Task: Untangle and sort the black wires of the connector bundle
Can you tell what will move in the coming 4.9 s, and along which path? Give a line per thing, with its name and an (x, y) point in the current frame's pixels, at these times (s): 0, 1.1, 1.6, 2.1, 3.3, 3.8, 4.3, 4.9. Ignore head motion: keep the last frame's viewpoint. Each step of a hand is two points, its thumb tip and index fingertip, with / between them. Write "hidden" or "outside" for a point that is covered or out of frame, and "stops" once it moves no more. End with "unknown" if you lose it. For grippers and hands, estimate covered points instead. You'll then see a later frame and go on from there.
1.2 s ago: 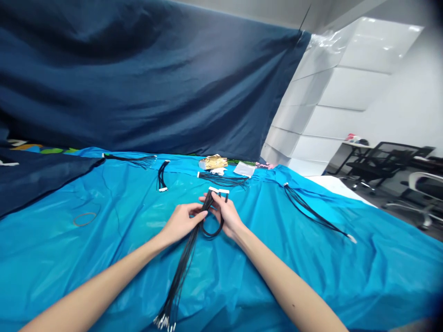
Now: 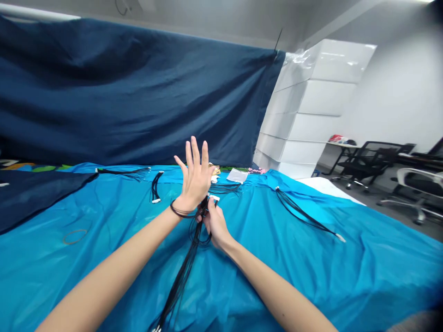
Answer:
black wire bundle with white connectors: (199, 226) (193, 225) (183, 223) (175, 226) (187, 231) stops
left hand: (218, 166)/(205, 143) (205, 196)/(189, 207) (194, 199)/(179, 212) (179, 201)/(183, 207) (187, 209)/(187, 215) (184, 207)/(185, 211) (187, 215)/(187, 214) (186, 213)/(185, 212)
right hand: (211, 197)/(200, 207) (190, 216)/(190, 219) (186, 232)/(181, 230) (191, 233)/(188, 230) (205, 203)/(204, 195) (189, 222)/(185, 221) (189, 224)/(185, 222) (189, 218)/(184, 216)

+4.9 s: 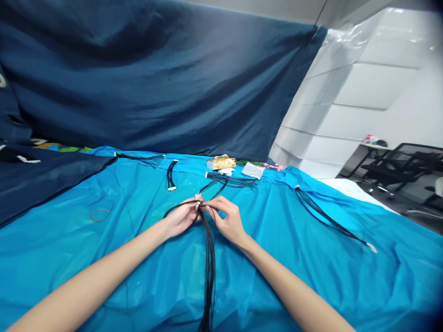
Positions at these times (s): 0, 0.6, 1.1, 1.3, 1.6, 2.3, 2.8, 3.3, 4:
right hand: (208, 208)/(203, 206) (254, 181)/(252, 173) (213, 205)/(212, 210) (212, 205)/(212, 210) (213, 205)/(212, 209) (213, 205)/(212, 210) (212, 205)/(212, 207) (209, 206)/(205, 206) (210, 216)/(201, 213)

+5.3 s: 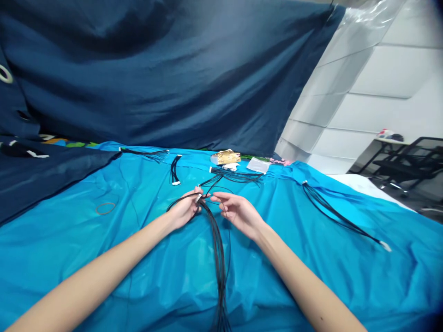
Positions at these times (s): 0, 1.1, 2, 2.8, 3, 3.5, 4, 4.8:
left hand: (204, 192)/(203, 193) (207, 192)/(210, 199) (208, 191)/(211, 198) (213, 194)/(214, 201) (216, 197)/(217, 203) (216, 199)/(217, 203) (210, 193)/(210, 198) (200, 186)/(200, 189)
right hand: (221, 204)/(213, 195) (217, 201)/(215, 208) (217, 200)/(214, 205) (215, 200)/(217, 206) (216, 202)/(215, 206) (216, 201)/(214, 206) (218, 202)/(213, 197) (217, 206)/(214, 200)

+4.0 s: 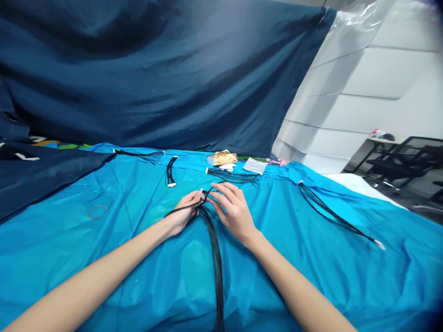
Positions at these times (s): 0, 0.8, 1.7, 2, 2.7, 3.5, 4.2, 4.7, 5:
left hand: (206, 194)/(206, 199) (196, 187)/(196, 190) (199, 193)/(199, 191) (199, 193)/(200, 191) (202, 194)/(203, 192) (204, 195)/(204, 194) (196, 190)/(197, 189) (196, 191)/(194, 189) (200, 196)/(200, 195)
right hand: (214, 203)/(209, 198) (213, 207)/(210, 201) (213, 211)/(204, 210) (208, 210)/(205, 209) (206, 210)/(203, 209) (213, 213)/(213, 213) (228, 204)/(228, 205) (261, 176)/(254, 181) (239, 189)/(233, 177)

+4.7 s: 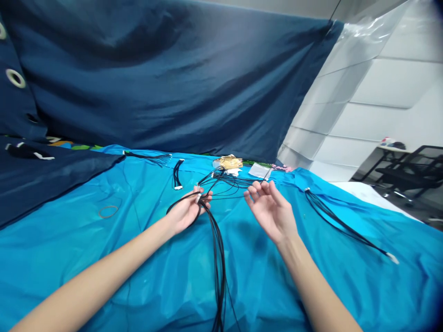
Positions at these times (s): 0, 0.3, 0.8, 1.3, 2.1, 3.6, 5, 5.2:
black wire bundle with white connectors: (211, 216) (214, 220) (216, 222) (216, 221) (216, 222) (220, 227) (216, 224) (216, 223)
left hand: (203, 194)/(201, 192) (207, 199)/(207, 198) (208, 196)/(211, 200) (209, 196)/(211, 200) (210, 195)/(214, 200) (219, 205)/(219, 206) (209, 201)/(210, 201) (209, 200)/(210, 200)
right hand: (270, 181)/(263, 186) (247, 193)/(242, 182) (227, 207)/(226, 210) (227, 208)/(226, 211) (227, 205)/(224, 212) (220, 205)/(216, 209) (217, 218)/(211, 217) (216, 213)/(212, 211)

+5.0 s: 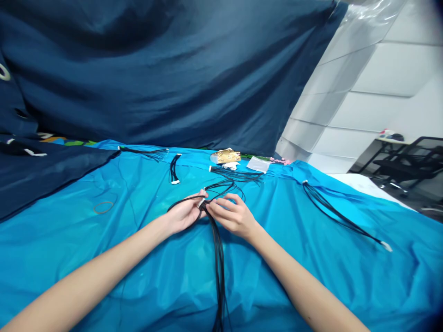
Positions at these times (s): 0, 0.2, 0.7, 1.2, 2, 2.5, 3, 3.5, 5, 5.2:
right hand: (213, 213)/(207, 212) (212, 208)/(207, 206) (249, 182)/(248, 176) (221, 199)/(221, 205) (221, 199)/(222, 207) (221, 199)/(221, 205) (219, 202)/(218, 205) (217, 205)/(216, 206) (220, 201)/(221, 210) (220, 201)/(222, 209)

